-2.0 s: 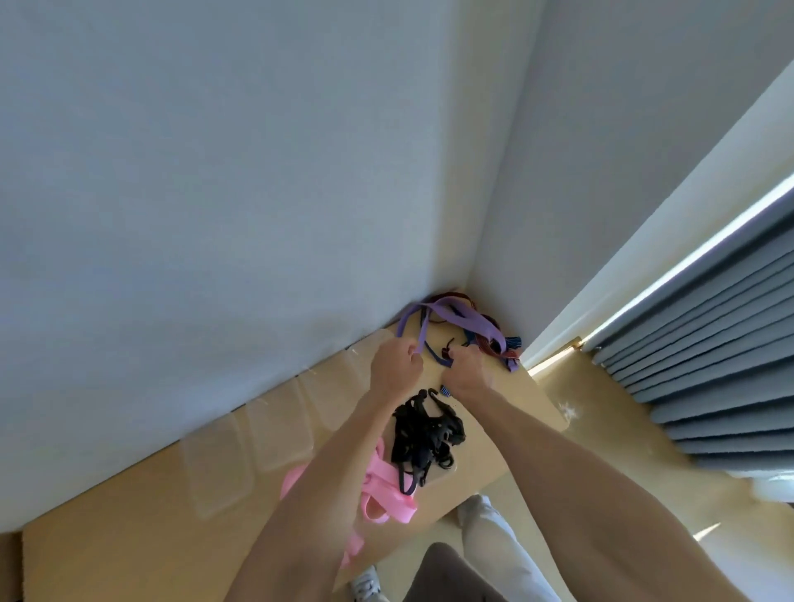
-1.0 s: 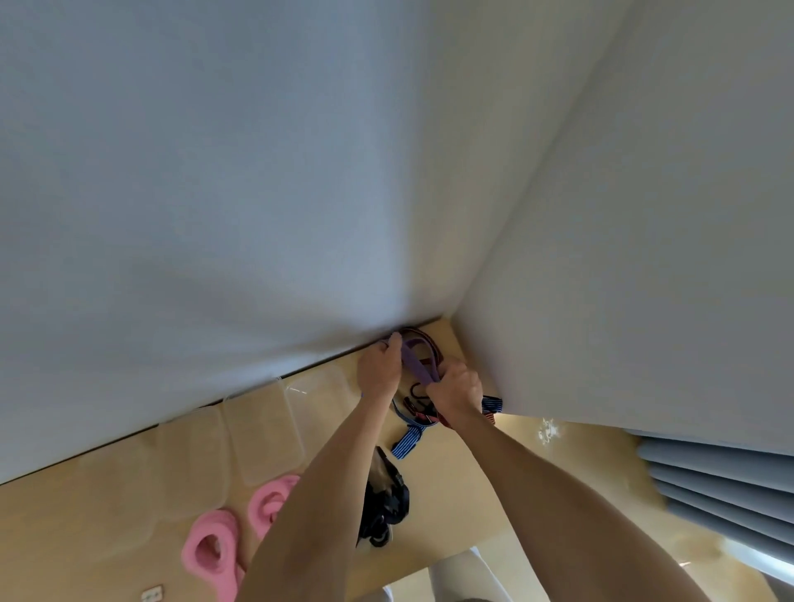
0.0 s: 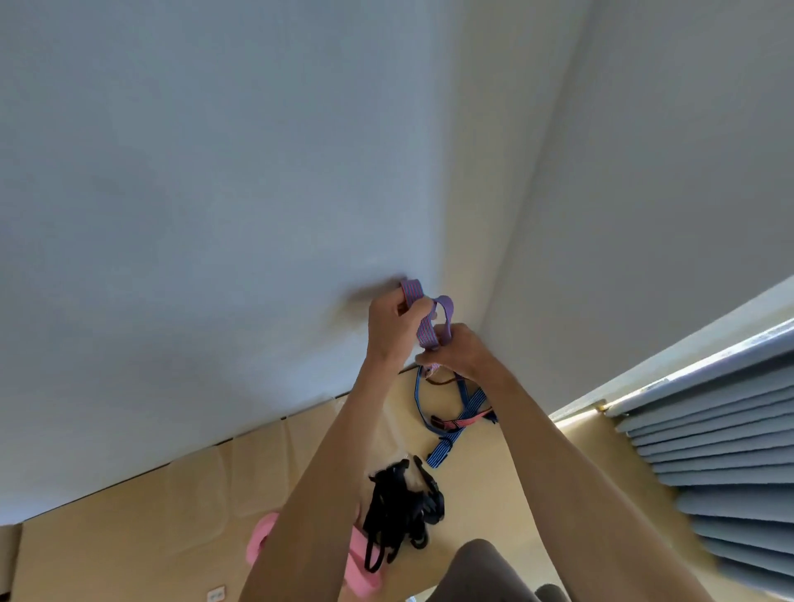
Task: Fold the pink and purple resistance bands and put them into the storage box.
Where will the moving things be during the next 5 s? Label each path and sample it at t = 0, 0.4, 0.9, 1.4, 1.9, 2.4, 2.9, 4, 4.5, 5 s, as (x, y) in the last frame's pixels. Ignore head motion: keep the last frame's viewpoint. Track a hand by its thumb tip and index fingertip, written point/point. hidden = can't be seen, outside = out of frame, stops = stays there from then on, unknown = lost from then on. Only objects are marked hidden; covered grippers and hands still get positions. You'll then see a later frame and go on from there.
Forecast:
purple elastic strap with hooks: (428, 323) (416, 352) (411, 356) (393, 370) (357, 435) (332, 548) outside outside outside outside
left hand: (425, 306)/(426, 318) (404, 305)/(406, 321) (382, 337)/(370, 356) (369, 360)/(380, 382) (352, 409)/(355, 394) (284, 493)/(301, 486) outside outside outside outside
right hand: (422, 362)/(431, 357) (415, 394)/(420, 397) (410, 373)/(414, 381) (401, 357)/(400, 362) (381, 389)/(368, 382) (322, 499)/(321, 497) (184, 587)/outside outside outside outside/(87, 544)

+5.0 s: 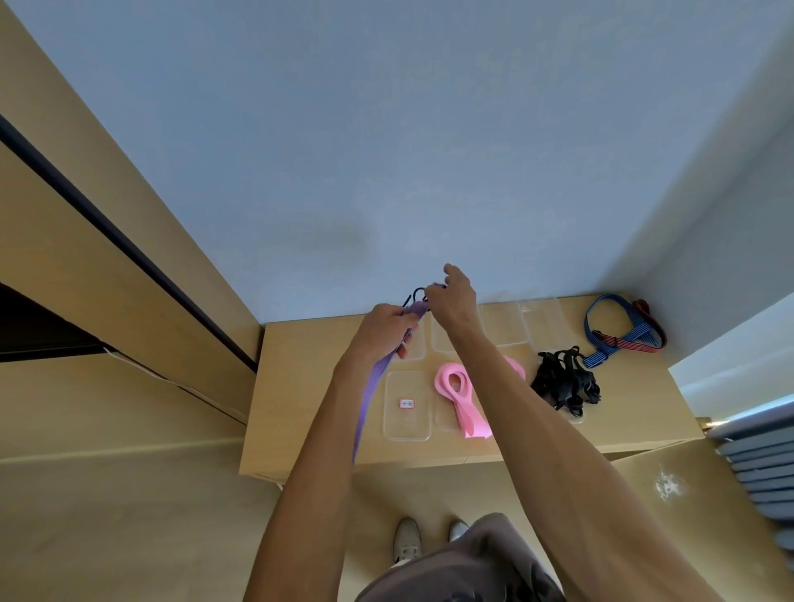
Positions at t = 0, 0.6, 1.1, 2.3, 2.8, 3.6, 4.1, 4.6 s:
purple elastic strap with hooks: (382, 365) (411, 343) (403, 346) (399, 420) (402, 393) (399, 405) (386, 395) (386, 395)
left hand: (410, 322)/(411, 336) (406, 315)/(411, 306) (411, 315)/(412, 295) (391, 406)/(392, 399) (376, 390)/(378, 389) (372, 380)/(369, 384) (498, 307)/(504, 301) (614, 324)/(618, 324)
right hand: (434, 293)/(438, 274) (409, 286)/(423, 314) (443, 320)/(438, 335) (401, 402)/(404, 403) (407, 391)/(414, 384) (421, 393)/(421, 388) (536, 327)/(533, 311) (662, 348)/(652, 339)

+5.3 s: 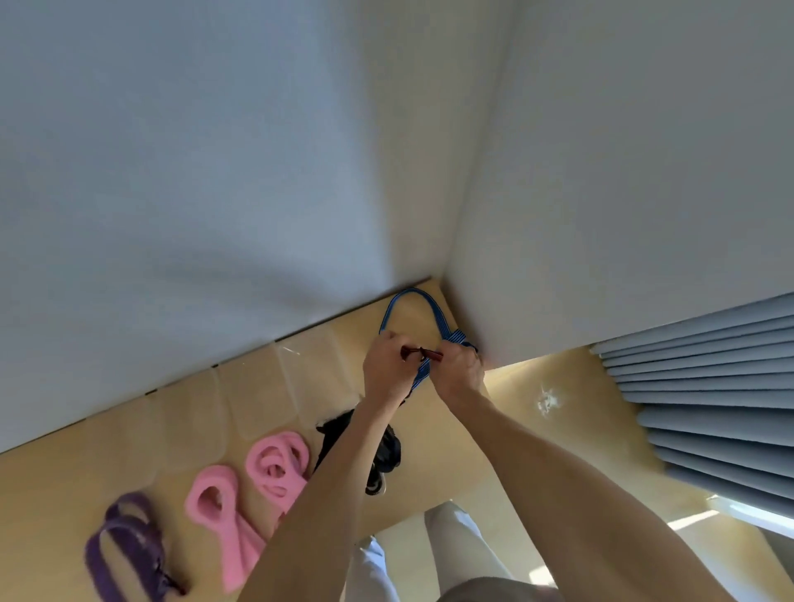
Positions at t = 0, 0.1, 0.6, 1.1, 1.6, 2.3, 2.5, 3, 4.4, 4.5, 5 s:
red striped elastic strap: (423, 354) (422, 341) (428, 348) (385, 385) (369, 453) outside outside (283, 585) outside outside outside
blue striped elastic strap: (434, 320) (434, 320) (409, 360) (418, 368) stops
left hand: (414, 351)/(414, 354) (419, 338)/(420, 337) (435, 387)/(445, 367) (364, 381)/(376, 400) (308, 495)/(309, 502) outside outside outside/(348, 580) outside outside outside
right hand: (442, 361)/(439, 363) (443, 352)/(437, 355) (398, 279)/(394, 292) (414, 328)/(411, 350) (416, 428)/(412, 444) (477, 592)/(296, 567) outside outside outside outside outside

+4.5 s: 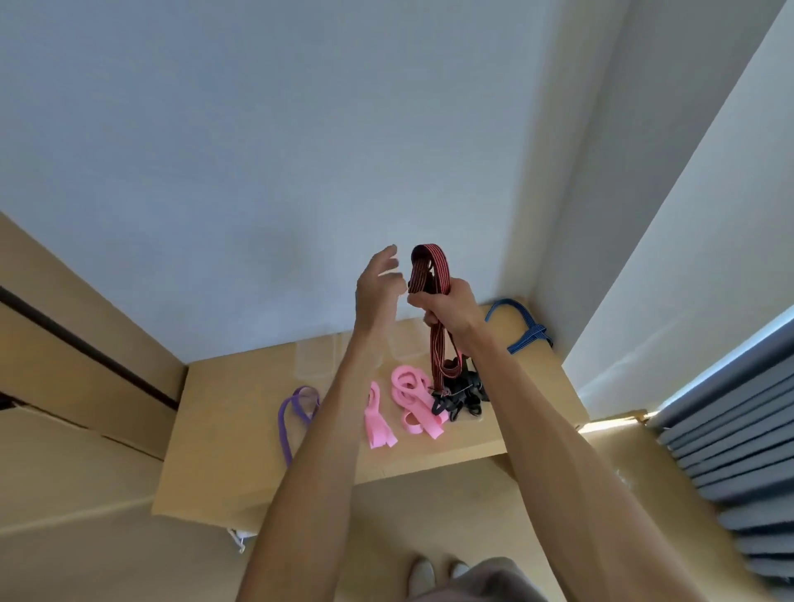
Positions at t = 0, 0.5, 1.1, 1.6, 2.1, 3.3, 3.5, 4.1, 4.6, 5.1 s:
red striped elastic strap: (435, 304) (440, 343) (449, 353) (410, 375) (318, 411) (305, 414) stops
blue striped elastic strap: (524, 328) (524, 328) (524, 328) (524, 328) (524, 328) (524, 328) (524, 328) (524, 328) (517, 316) (510, 278)
left hand: (401, 286)/(402, 257) (435, 393)/(447, 395) (413, 368)/(420, 357) (367, 375)/(375, 369) (304, 385)/(302, 389) (349, 349)/(355, 343) (411, 336)/(416, 332) (502, 339)/(505, 339) (508, 333)/(510, 329) (505, 268)/(508, 259)
right hand: (412, 302)/(418, 302) (413, 320)/(424, 320) (427, 337)/(435, 340) (393, 368)/(398, 363) (295, 412)/(302, 399) (391, 360)/(398, 349) (453, 347)/(453, 339) (535, 340)/(531, 329) (530, 338)/(523, 325) (517, 280)/(516, 279)

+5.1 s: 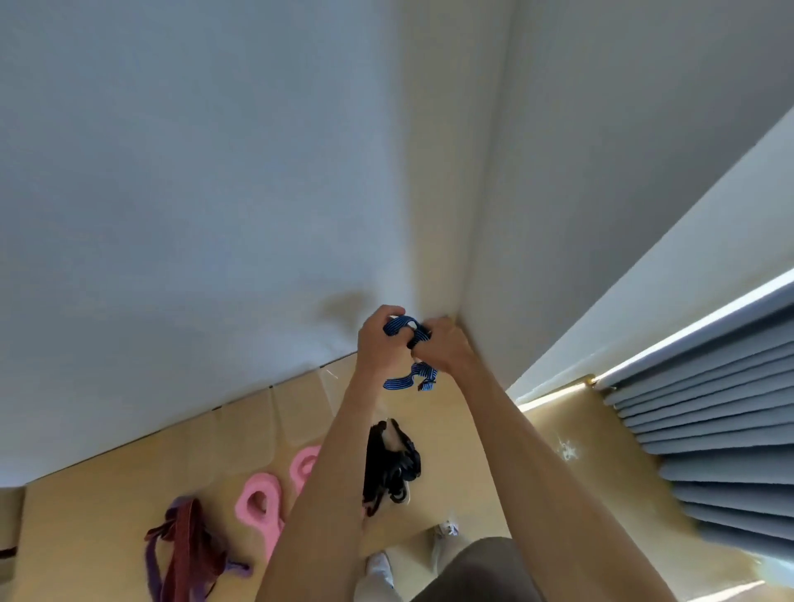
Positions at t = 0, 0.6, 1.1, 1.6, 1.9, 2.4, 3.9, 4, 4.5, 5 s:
blue striped elastic strap: (412, 351) (329, 439) (222, 544) outside outside outside (57, 575) (77, 571) (133, 599) (171, 557)
left hand: (405, 335)/(408, 320) (267, 416)/(274, 426) (71, 570)/(92, 564) outside outside outside outside/(21, 590) outside/(22, 585) outside (138, 581)/(142, 582)
right hand: (421, 357)/(420, 352) (291, 409)/(294, 429) (257, 505)/(246, 516) outside outside outside outside outside/(21, 583) (97, 594)/(110, 591) (166, 529)/(191, 520)

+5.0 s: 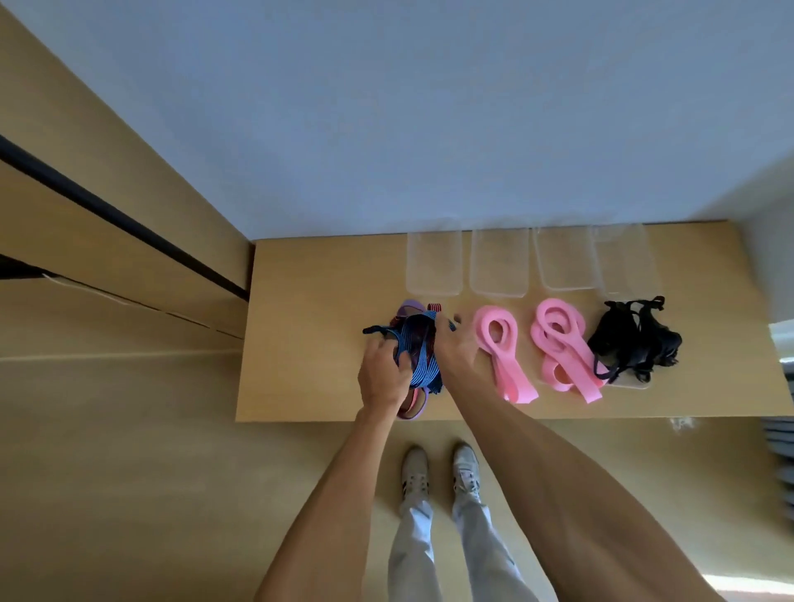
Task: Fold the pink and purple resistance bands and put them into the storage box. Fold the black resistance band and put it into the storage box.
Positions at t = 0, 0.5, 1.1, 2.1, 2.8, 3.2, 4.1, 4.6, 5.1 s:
black elastic cord with hooks: (628, 336) (628, 336) (628, 336) (628, 336) (651, 328) (735, 280) (736, 293) (728, 291) outside
left hand: (398, 352)/(397, 355) (385, 342)/(390, 329) (395, 332)/(384, 316) (669, 314)/(667, 318) (649, 310)/(655, 293) outside (715, 321)/(733, 319) (747, 261)/(756, 271) outside
right hand: (445, 315)/(453, 318) (442, 346)/(435, 337) (446, 342)/(452, 326) (716, 321)/(696, 312) (700, 327)/(685, 318) (769, 255)/(752, 251) outside (793, 281)/(758, 265) outside

